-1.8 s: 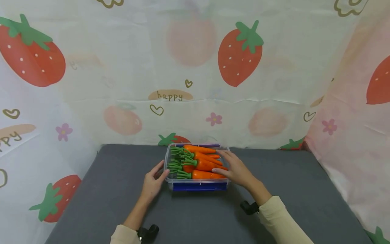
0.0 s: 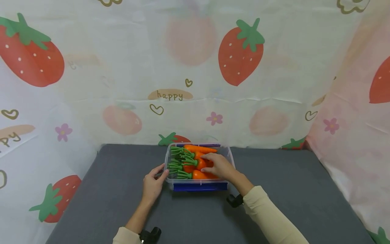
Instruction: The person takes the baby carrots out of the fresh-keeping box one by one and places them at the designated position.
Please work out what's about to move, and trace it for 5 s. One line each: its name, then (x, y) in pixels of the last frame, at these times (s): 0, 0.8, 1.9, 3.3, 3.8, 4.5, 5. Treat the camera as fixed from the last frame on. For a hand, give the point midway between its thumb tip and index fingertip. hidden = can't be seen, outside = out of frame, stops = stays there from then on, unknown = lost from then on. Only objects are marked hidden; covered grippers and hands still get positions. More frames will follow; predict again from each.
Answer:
orange toy carrot with green top: (206, 164) (209, 153) (236, 140) (251, 155) (246, 156) (244, 159) (248, 161)
right hand: (198, 162) (200, 150) (226, 138) (240, 151) (236, 152) (235, 153) (230, 149)

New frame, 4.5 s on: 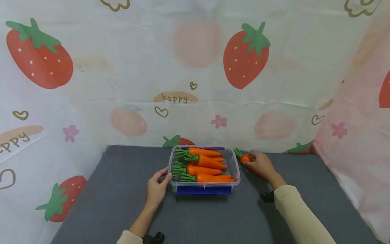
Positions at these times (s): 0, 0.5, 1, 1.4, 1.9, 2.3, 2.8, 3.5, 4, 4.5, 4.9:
orange toy carrot with green top: (208, 162) (208, 162) (208, 162) (208, 162) (208, 162) (208, 161) (207, 162) (208, 162) (209, 157) (215, 150) (218, 145)
right hand: (239, 156) (234, 152) (219, 154) (208, 157) (202, 158) (201, 157) (201, 157) (201, 158) (203, 153) (208, 147) (211, 142)

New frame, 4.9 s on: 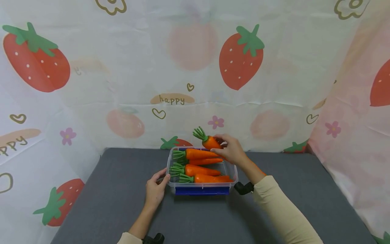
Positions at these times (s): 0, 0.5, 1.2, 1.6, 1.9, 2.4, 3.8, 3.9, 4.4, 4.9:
orange toy carrot with green top: (215, 146) (223, 142) (242, 142) (252, 144) (258, 148) (265, 156) (266, 168) stops
right hand: (208, 143) (215, 138) (233, 138) (242, 140) (248, 143) (255, 149) (255, 161) (255, 160) (249, 152) (234, 151)

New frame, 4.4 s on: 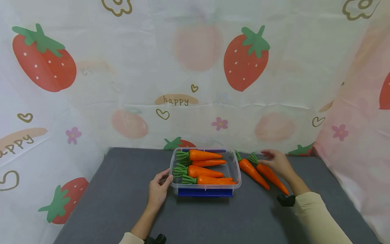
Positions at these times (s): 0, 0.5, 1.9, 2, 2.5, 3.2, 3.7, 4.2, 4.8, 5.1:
right hand: (253, 154) (237, 153) (202, 172) stops

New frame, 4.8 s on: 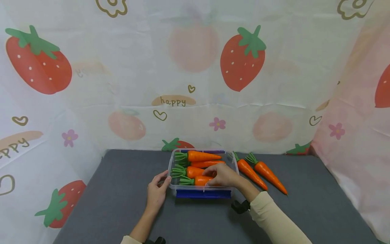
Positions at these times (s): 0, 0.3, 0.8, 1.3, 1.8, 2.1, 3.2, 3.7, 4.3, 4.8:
orange toy carrot with green top: (206, 181) (206, 180) (208, 169) (213, 163) (218, 160) (225, 159) (264, 157) (275, 160) (279, 165) (280, 171)
right hand: (200, 176) (201, 174) (204, 164) (208, 159) (214, 156) (220, 155) (256, 152) (266, 154) (270, 159) (270, 164)

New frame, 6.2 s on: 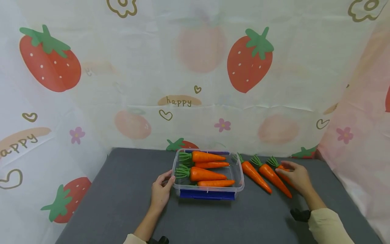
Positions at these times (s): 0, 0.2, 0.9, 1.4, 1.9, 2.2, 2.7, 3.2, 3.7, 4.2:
right hand: (270, 162) (265, 160) (239, 157) (222, 158) (211, 160) (207, 161) (201, 165) (196, 168) stops

